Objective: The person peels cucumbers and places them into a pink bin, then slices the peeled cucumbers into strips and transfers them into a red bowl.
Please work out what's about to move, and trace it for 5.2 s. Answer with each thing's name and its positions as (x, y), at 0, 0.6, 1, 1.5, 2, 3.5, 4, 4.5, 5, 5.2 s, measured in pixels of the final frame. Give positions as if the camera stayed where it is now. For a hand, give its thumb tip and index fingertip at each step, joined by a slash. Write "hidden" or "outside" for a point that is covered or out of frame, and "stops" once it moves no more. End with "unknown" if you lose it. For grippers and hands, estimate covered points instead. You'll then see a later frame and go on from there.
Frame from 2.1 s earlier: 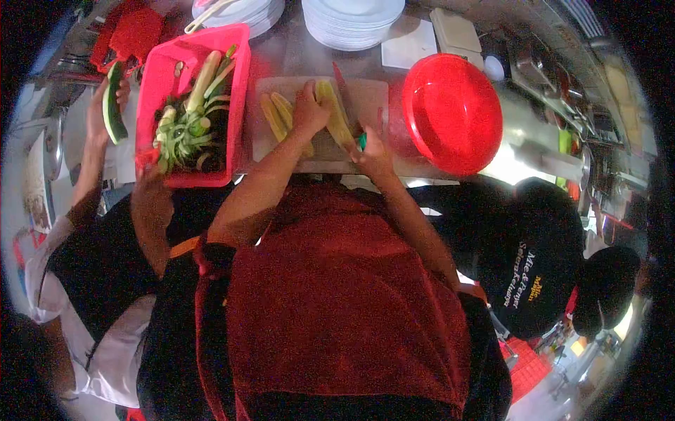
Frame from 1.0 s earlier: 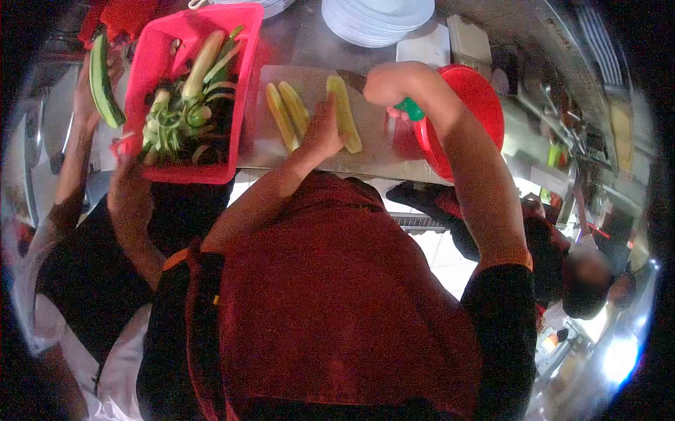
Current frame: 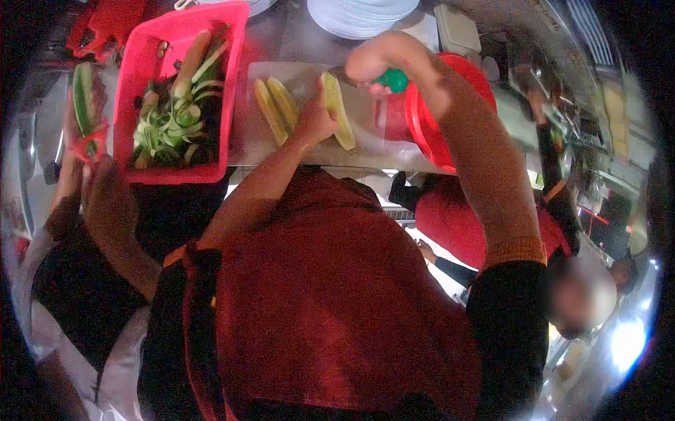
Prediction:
green-handled knife: (364, 80) (361, 104) (359, 123) (355, 126) (359, 137) (372, 156) (369, 154) (373, 151) (389, 129) (380, 113)
left hand: (335, 112)/(316, 75) (335, 110)/(319, 75) (333, 109)/(319, 72) (334, 111)/(316, 76) (340, 110)/(320, 78) (332, 112)/(316, 81) (342, 115)/(326, 84) (333, 106)/(318, 79) (334, 104)/(311, 79) (328, 97)/(313, 70)
right hand: (362, 78)/(365, 86) (358, 111)/(371, 125) (356, 137)/(364, 141) (365, 142)/(361, 134) (370, 155)/(374, 151) (388, 171)/(389, 165) (387, 172)/(387, 164) (383, 166)/(383, 152) (392, 158)/(395, 146) (386, 139)/(392, 122)

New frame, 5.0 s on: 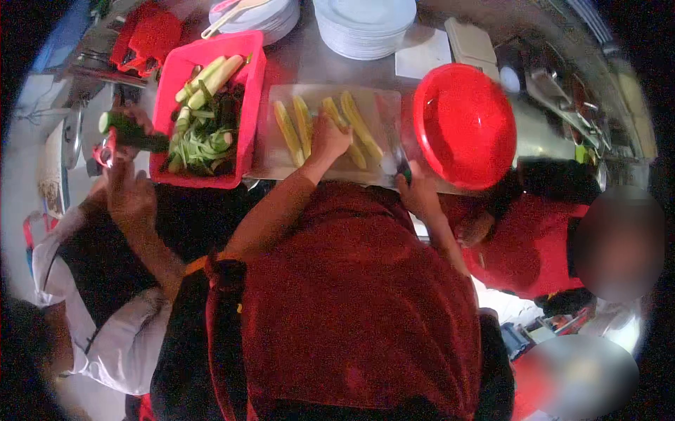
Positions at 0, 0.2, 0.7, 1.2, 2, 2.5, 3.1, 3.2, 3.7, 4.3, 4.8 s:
green-handled knife: (397, 145) (389, 130) (382, 122) (375, 119) (375, 114) (379, 124) (375, 124) (382, 132) (313, 91) (202, 55) (206, 47)
peeled cucumber strip: (287, 133) (287, 133) (287, 133) (287, 133) (287, 133) (287, 133) (297, 133) (302, 132) (223, 119) (178, 106) (168, 92)
whole peeled cucumber: (216, 81) (216, 81) (216, 81) (218, 77) (197, 73) (217, 95) stops
left hand: (345, 123)/(322, 99) (338, 116)/(322, 91) (205, 103)/(200, 98) (218, 81)/(209, 77) (207, 82)/(192, 73) (331, 142)/(316, 127) (307, 121)/(287, 111) (303, 122)/(285, 114) (203, 96)/(227, 89) (158, 96)/(178, 91) (150, 84)/(171, 69)
right hand: (399, 174)/(403, 162) (395, 156)/(402, 139) (380, 132)/(383, 116) (382, 138)/(386, 124) (382, 128)/(385, 115) (385, 148)/(389, 136) (384, 147)/(387, 138) (383, 146)/(388, 138) (333, 103)/(339, 115) (217, 46)/(238, 45) (226, 44)/(237, 37)

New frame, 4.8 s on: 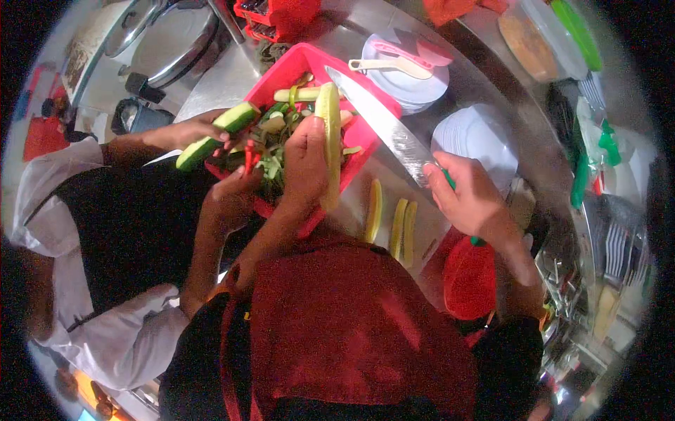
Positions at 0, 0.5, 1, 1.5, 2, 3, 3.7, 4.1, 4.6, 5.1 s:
green-handled knife: (401, 142) (404, 159) (401, 170) (391, 194) (384, 184) (372, 207) (357, 201) (357, 200) (353, 196) (370, 154)
peeled cucumber strip: (330, 145) (330, 153) (326, 155) (318, 146) (320, 133) (304, 122) (301, 127) (304, 132) (295, 132) (305, 141)
left hand: (316, 114)/(343, 114) (318, 123)/(341, 125) (311, 120)/(330, 126) (296, 110)/(319, 113) (305, 114)/(333, 135) (285, 106)/(323, 111) (279, 112)/(314, 115) (283, 119)/(315, 119) (277, 119)/(308, 118) (320, 144)/(319, 123)
right hand: (428, 174)/(431, 165) (432, 185)/(440, 189) (426, 196)/(434, 198) (411, 211)/(420, 216) (402, 202)/(406, 203) (391, 228)/(399, 231) (368, 223)/(377, 220) (371, 216)/(373, 213) (367, 212)/(373, 216) (368, 146)/(360, 151)

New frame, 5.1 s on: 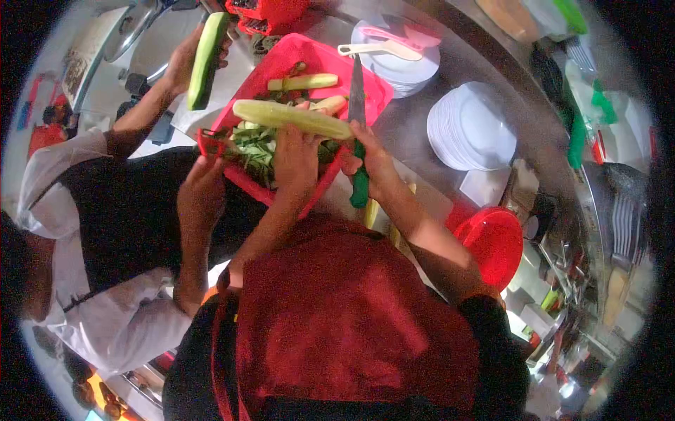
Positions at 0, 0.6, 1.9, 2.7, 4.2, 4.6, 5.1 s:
green-handled knife: (358, 128) (340, 93) (343, 142) (335, 142) (326, 162) (323, 168) (313, 165)
peeled cucumber strip: (292, 118) (307, 157) (280, 143) (282, 135) (276, 124) (269, 113) (263, 112)
left hand: (306, 120)/(306, 102) (300, 131)/(331, 143) (258, 120)/(292, 120) (259, 107)/(287, 121) (253, 100)/(273, 104) (257, 105)/(260, 102) (242, 97)/(262, 101)
right hand: (355, 120)/(348, 126) (323, 88)/(325, 89) (363, 153)/(371, 173) (353, 154)/(356, 173) (342, 181)/(346, 182) (341, 192)/(349, 188) (328, 181)/(338, 184)

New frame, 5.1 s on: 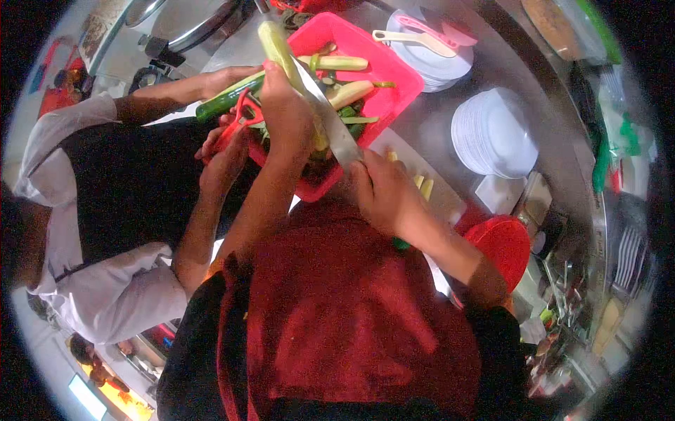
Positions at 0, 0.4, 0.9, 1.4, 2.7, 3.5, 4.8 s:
green-handled knife: (342, 145) (341, 138) (339, 149) (356, 149) (367, 122) (360, 124) (498, 302)
peeled cucumber strip: (293, 84) (296, 82) (307, 85) (308, 109) (326, 116) (325, 122) (499, 271)
left hand: (273, 66)/(293, 73) (272, 57)/(299, 62) (285, 59)/(322, 62) (303, 81)/(307, 92) (307, 95)/(314, 98) (304, 86)/(311, 85) (461, 254)/(463, 236)
right hand: (356, 164)/(365, 169) (350, 155)/(357, 160) (345, 150)/(351, 161) (363, 146)/(370, 165) (348, 140)/(354, 132) (343, 146)/(354, 130) (494, 294)/(496, 292)

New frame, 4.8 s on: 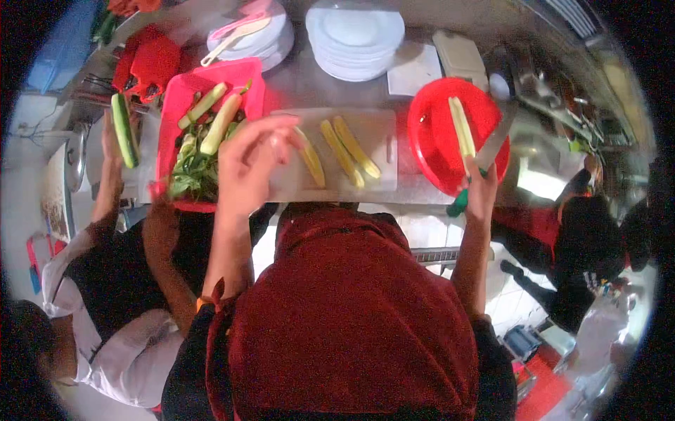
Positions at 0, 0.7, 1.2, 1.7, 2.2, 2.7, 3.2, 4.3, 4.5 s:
green-handled knife: (485, 160) (457, 172) (396, 190) (348, 138) (221, 111) (208, 100) (201, 92) (195, 99) (196, 100)
peeled cucumber strip: (463, 133) (441, 136) stops
peeled cucumber strip: (310, 156) (310, 156) (305, 152) (248, 164) (196, 165) (206, 153) (175, 147) (164, 132) (157, 134)
left hand: (281, 130)/(294, 119) (283, 332)/(304, 309) (315, 148)/(295, 144) (241, 145)/(254, 138) (174, 155)/(197, 145) (186, 149)/(201, 141) (159, 134)/(182, 132) (145, 123)/(167, 114) (138, 125)/(162, 112)
right hand: (471, 155)/(476, 153) (448, 190)/(452, 175) (403, 209)/(404, 189) (365, 146)/(360, 141) (236, 106)/(255, 110) (220, 94)/(243, 91) (219, 89)/(237, 85) (216, 108)/(225, 104) (217, 107)/(225, 104)

